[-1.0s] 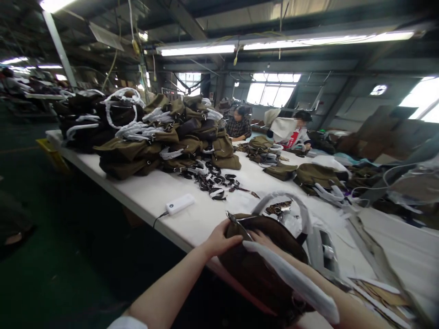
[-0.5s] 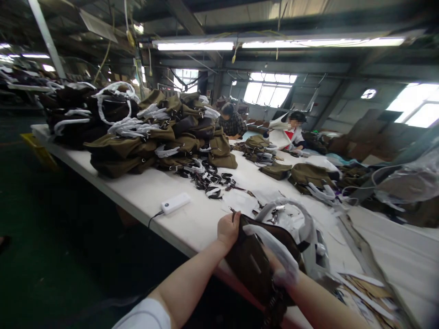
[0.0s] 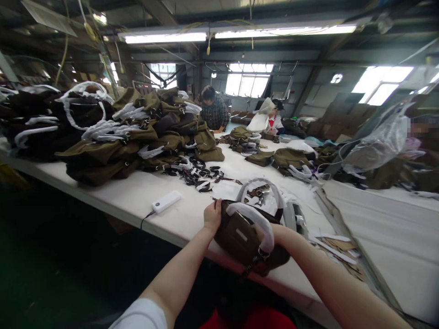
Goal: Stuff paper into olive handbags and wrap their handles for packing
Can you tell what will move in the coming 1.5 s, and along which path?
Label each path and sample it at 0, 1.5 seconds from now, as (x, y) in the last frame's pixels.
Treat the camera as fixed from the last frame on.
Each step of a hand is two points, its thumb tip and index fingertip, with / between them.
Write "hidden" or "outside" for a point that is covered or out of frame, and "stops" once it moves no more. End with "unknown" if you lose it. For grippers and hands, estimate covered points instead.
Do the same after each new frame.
olive handbag with white-wrapped handles: (250, 238) (227, 204)
left hand: (219, 200)/(221, 208) (192, 246)/(186, 218)
right hand: (251, 236)/(248, 237) (251, 307)/(248, 313)

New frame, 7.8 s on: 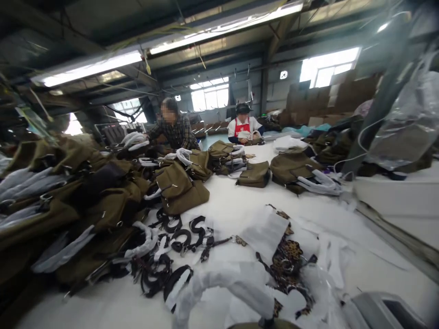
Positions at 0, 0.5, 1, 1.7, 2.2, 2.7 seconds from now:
olive handbag with white-wrapped handles: (250, 324) (250, 324) (250, 324) outside outside outside

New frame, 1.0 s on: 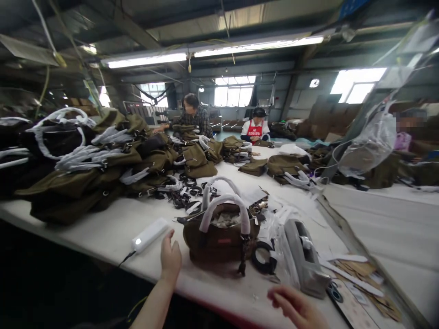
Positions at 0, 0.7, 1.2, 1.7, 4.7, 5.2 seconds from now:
olive handbag with white-wrapped handles: (221, 238) (228, 251) (224, 248) (222, 240) (233, 251) (230, 247)
coiled dark shoulder strap: (263, 257) (273, 251) (242, 232) hidden hidden hidden
left hand: (174, 241)/(174, 230) (202, 262)/(204, 259) (207, 258)/(202, 259) (194, 254)/(169, 231) (205, 221)/(209, 227) (203, 265)/(200, 228)
right hand: (272, 295)/(267, 296) (269, 254)/(267, 254) (242, 240)/(239, 237) unknown

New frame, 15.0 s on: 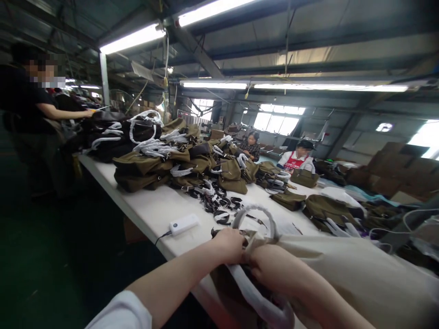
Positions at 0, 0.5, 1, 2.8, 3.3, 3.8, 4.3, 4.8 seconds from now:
olive handbag with white-wrapped handles: (244, 291) (242, 282) (243, 280) (256, 287) stops
beige stuffing paper sheet: (336, 274) (327, 268) (332, 270) (312, 261) (275, 240) (261, 263) (268, 253) (281, 267)
left hand: (250, 258)/(245, 256) (217, 233)/(217, 226) (221, 226)/(229, 229) unknown
right hand: (250, 262)/(253, 271) (244, 259)/(232, 242) (235, 258)/(224, 254) (324, 297)/(304, 269) (292, 278)/(299, 239) (293, 291)/(272, 254) (277, 276)/(266, 262) (302, 254)/(298, 243)

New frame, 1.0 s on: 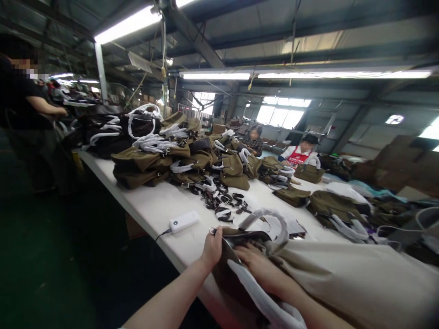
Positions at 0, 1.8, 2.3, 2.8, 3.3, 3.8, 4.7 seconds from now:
olive handbag with white-wrapped handles: (246, 281) (259, 292) (259, 292) (259, 292) (259, 292) (259, 292) (261, 283)
beige stuffing paper sheet: (346, 279) (324, 269) (281, 243) (265, 268) (273, 256) (287, 272) (276, 270)
right hand: (237, 261)/(225, 256) (339, 313)/(314, 276) (301, 287)/(308, 243) (301, 300)/(278, 259) (283, 281)/(270, 265) (310, 258)/(306, 245) (314, 274)/(320, 289)

